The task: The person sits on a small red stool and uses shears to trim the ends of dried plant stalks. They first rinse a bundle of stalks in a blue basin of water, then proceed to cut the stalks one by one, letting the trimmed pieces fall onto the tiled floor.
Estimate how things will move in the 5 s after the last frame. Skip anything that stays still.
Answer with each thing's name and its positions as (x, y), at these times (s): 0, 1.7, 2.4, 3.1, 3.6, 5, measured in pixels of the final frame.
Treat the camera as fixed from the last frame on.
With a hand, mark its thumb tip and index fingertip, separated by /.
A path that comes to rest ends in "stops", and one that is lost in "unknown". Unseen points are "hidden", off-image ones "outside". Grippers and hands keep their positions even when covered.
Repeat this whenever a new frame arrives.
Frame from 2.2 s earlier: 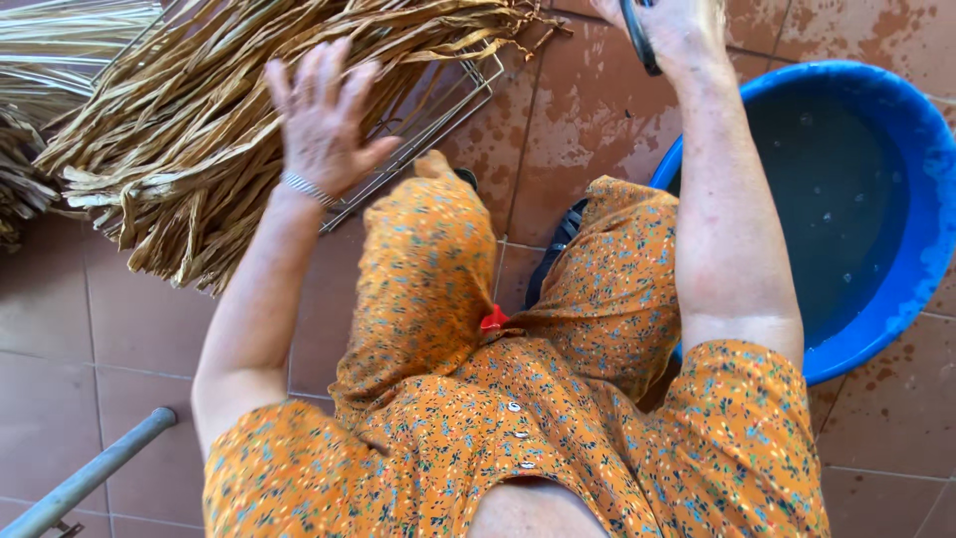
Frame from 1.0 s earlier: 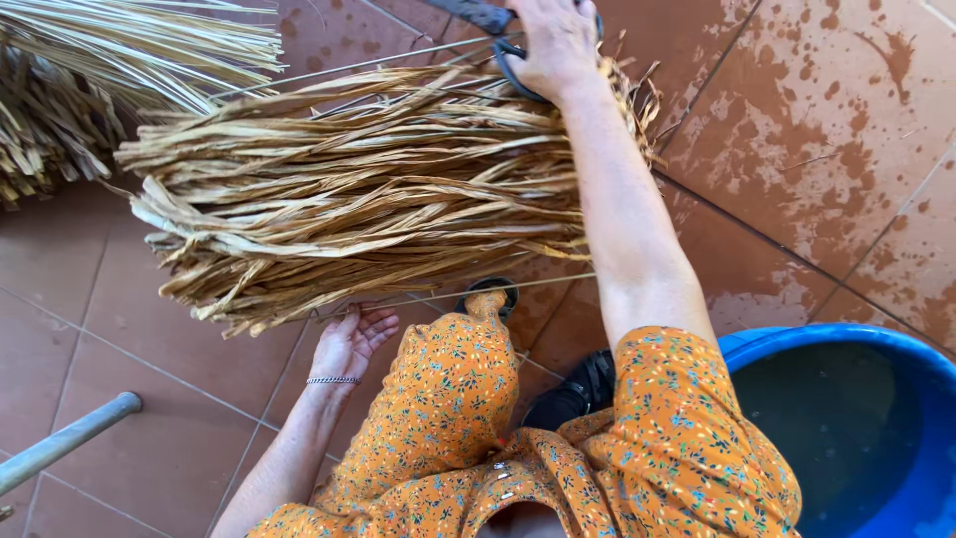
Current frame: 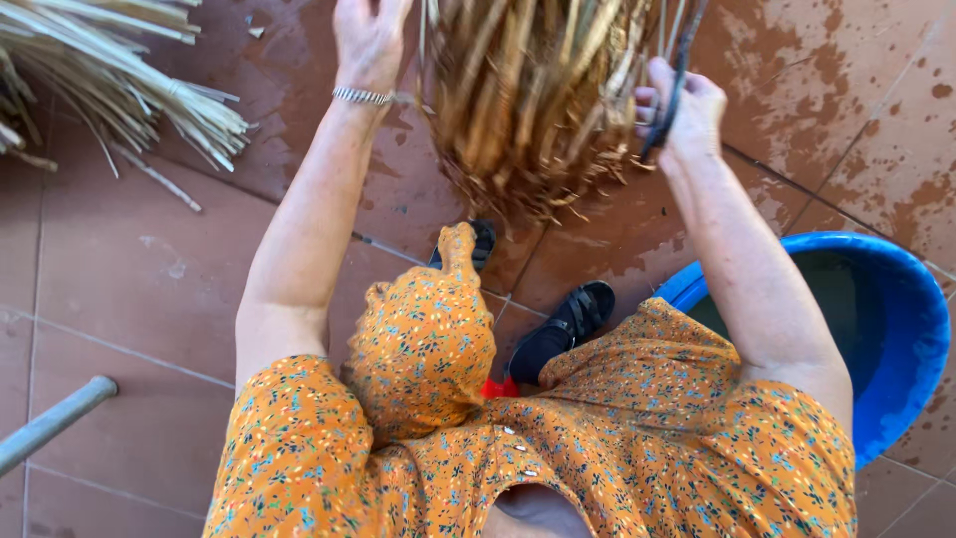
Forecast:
black metal shears: (681, 67) outside (555, 71) (508, 180) (503, 190) (483, 162)
bundle of dried brown stalks: (538, 90) (265, 117) stops
white wire rack: (620, 67) (401, 14) stops
few dried stalks: hidden hidden (416, 32) (429, 94) (421, 101) (410, 80)
left hand: outside (168, 125)/(160, 114) (437, 105)/(432, 90) (401, 177)/(422, 178) (386, 177)/(400, 184) (398, 175)/(410, 173)
right hand: (660, 60)/(658, 74) outside (564, 101)/(567, 67) (528, 195)/(522, 189) (521, 211)/(523, 200) (491, 182)/(493, 186)

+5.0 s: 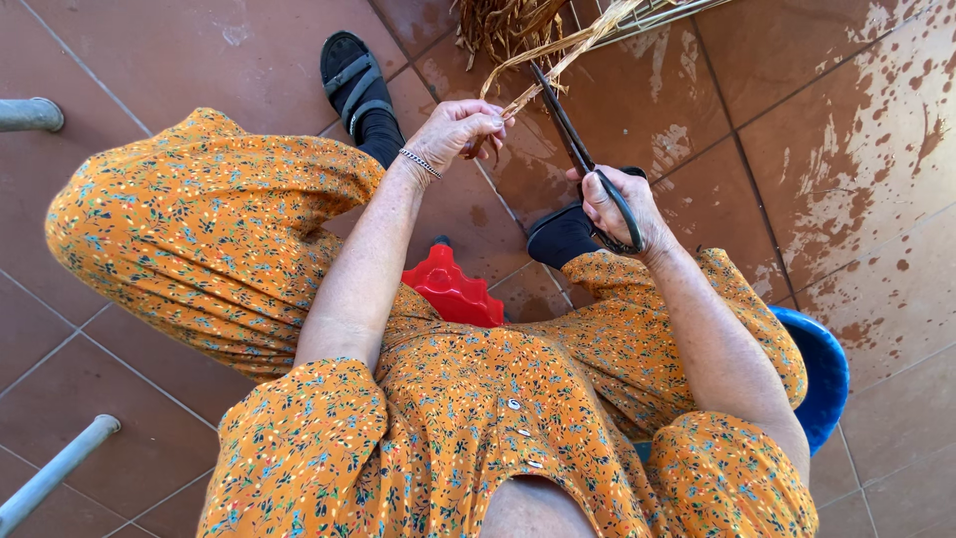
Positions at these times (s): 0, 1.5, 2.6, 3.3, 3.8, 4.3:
black metal shears: (583, 157) (515, 166) (537, 155) (522, 177) (574, 119) (577, 137)
left hand: (494, 121)/(502, 125) (449, 89)/(449, 77) (441, 80)/(436, 70) (445, 123)/(444, 107) (488, 112)/(490, 111) unknown
right hand: (586, 177)/(571, 180) (523, 177)/(504, 184) (536, 176)/(516, 183) (517, 185)/(511, 204) (584, 124)/(548, 142) (583, 147)/(553, 162)

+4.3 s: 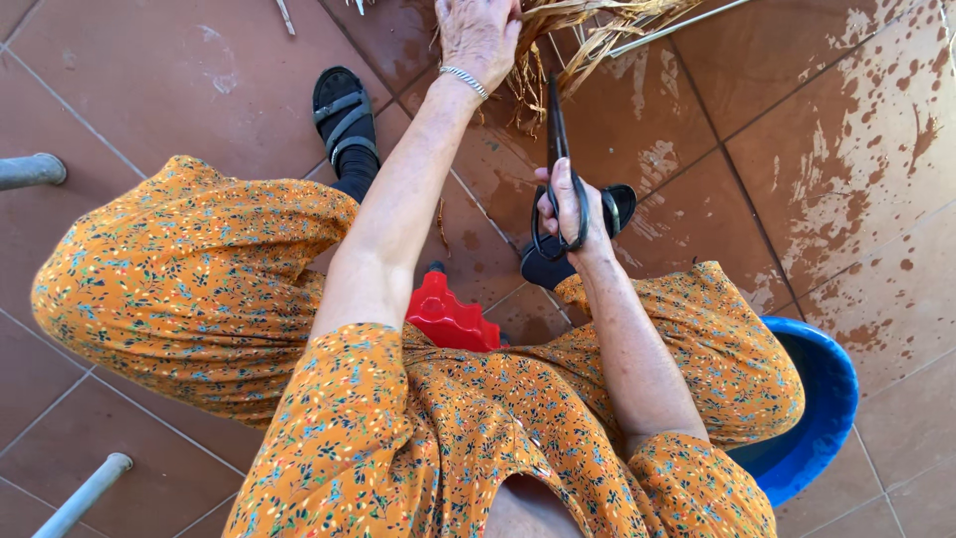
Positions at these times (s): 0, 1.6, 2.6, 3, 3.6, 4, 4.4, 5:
black metal shears: (559, 154) (569, 138) (568, 149) (577, 153) (538, 182) (518, 175) (531, 174) (613, 135)
right hand: (564, 163)/(538, 178) (584, 154)/(552, 151) (575, 153)/(546, 171) (584, 153)/(557, 172) (553, 190)/(539, 202) (522, 196)/(516, 192) (531, 191)/(533, 201) (604, 137)/(604, 171)

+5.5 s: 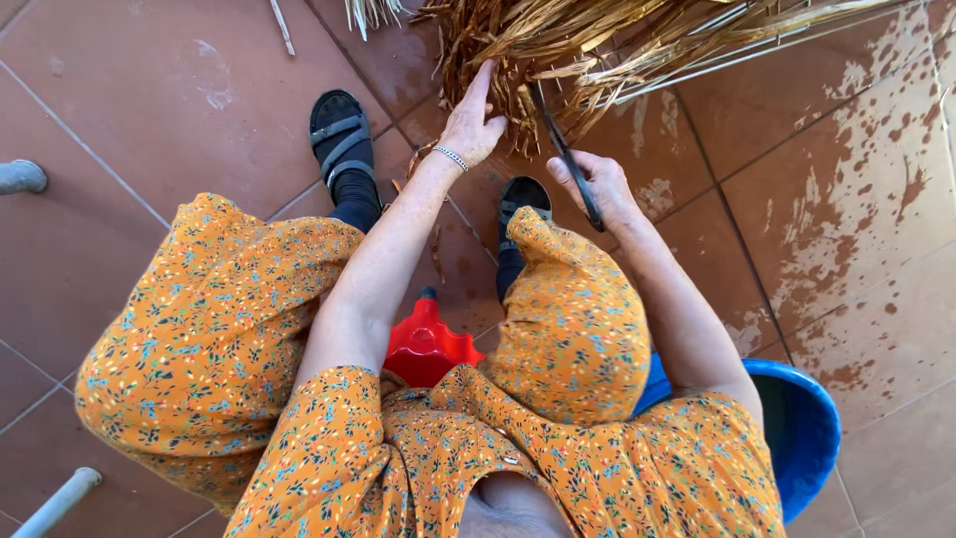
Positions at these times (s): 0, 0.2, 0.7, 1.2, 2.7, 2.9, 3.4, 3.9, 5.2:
black metal shears: (563, 152) (550, 148) (541, 135) (537, 132) (550, 153) (549, 151) (581, 173) (571, 160) (590, 139)
left hand: (505, 120)/(488, 53) (501, 107)/(482, 54) (438, 41)/(442, 23) (453, 43)/(442, 16) (498, 88)/(494, 82) (507, 93)/(502, 82) (498, 62)/(497, 68) (496, 72)/(495, 78) (387, 53)/(386, 38)
right hand: (553, 163)/(564, 171) (545, 174)/(550, 155) (543, 163)/(542, 152) (542, 157)/(527, 156) (560, 173)/(540, 158) (557, 174)/(539, 163) (591, 202)/(565, 184) (586, 178)/(553, 170) (590, 164)/(572, 160)

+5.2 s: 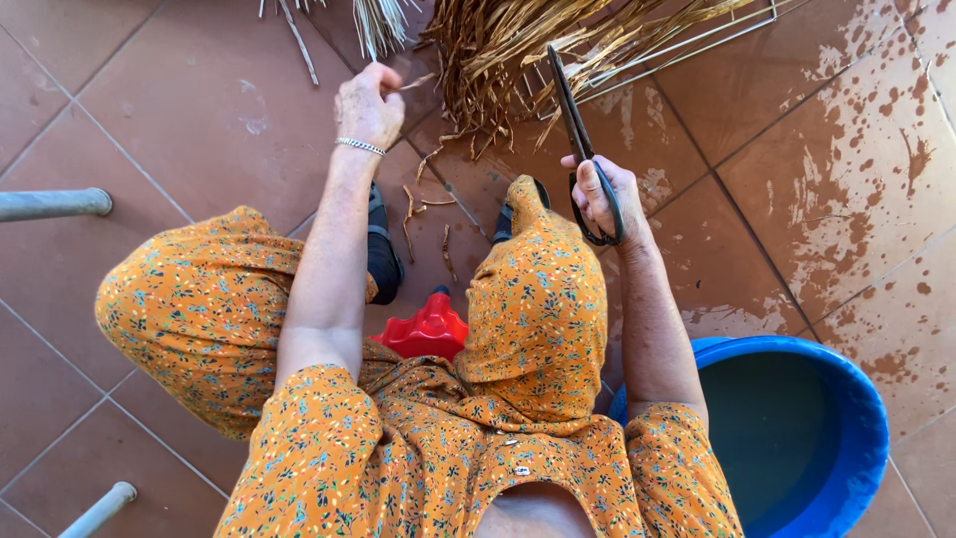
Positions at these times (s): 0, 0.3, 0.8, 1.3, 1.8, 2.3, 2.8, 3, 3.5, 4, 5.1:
black metal shears: (580, 145) (576, 162) (591, 175) (567, 184) (528, 169) (515, 156) (590, 107) (598, 114) (588, 143) (561, 163) (515, 133)
left hand: (402, 91)/(401, 79) (482, 117)/(486, 104) (511, 122)/(513, 121) (444, 134)/(448, 142) (443, 136)/(451, 128) (448, 140)/(453, 138) (450, 105)/(452, 93) (501, 74)/(498, 44) (498, 95)/(497, 90) (457, 116)/(463, 111) (441, 120)/(441, 112)
right hand: (580, 165)/(566, 166) (573, 179)/(569, 182) (596, 197)/(584, 194) (587, 198)/(567, 188) (549, 186)/(535, 178) (524, 173)/(528, 188) (602, 100)/(570, 132) (608, 107)/(578, 140) (600, 154)/(574, 166) (581, 183)/(559, 180) (521, 159)/(515, 160)

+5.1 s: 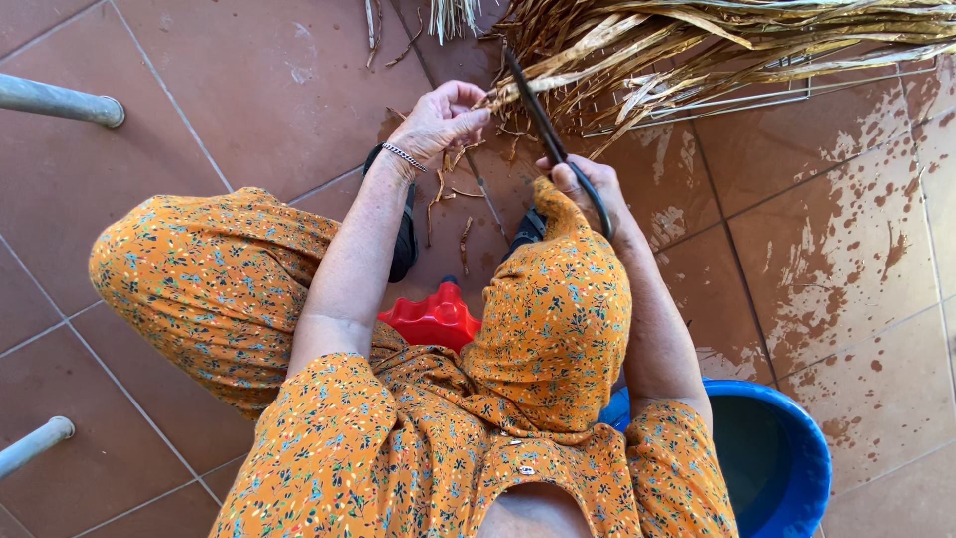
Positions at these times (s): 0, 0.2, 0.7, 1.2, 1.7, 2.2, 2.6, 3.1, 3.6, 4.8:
black metal shears: (553, 143) (581, 167) (549, 159) (580, 165) (635, 145) (627, 159) (637, 180) (630, 201) (602, 196) (634, 167)
bundle of dried brown stalks: (665, 42) (665, 42) (665, 42) (665, 42) (665, 42) (665, 42) (714, 46) (663, 67) stops
left hand: (483, 114)/(483, 107) (484, 106)/(484, 106) (492, 111)/(494, 121) (448, 143)/(447, 114) (588, 146)/(603, 100) (592, 35)/outside (625, 58)/(626, 28) (542, 109)/(544, 101) (495, 139)/(501, 132) (543, 122)/(539, 116)
right hand: (556, 170)/(544, 169) (590, 192)/(570, 186) (556, 178)/(544, 170) (588, 183)/(573, 184) (652, 149)/(615, 167) (638, 165)/(605, 181) (649, 198)/(615, 198) (642, 219)/(612, 215) (613, 207)/(590, 202) (638, 184)/(614, 183)

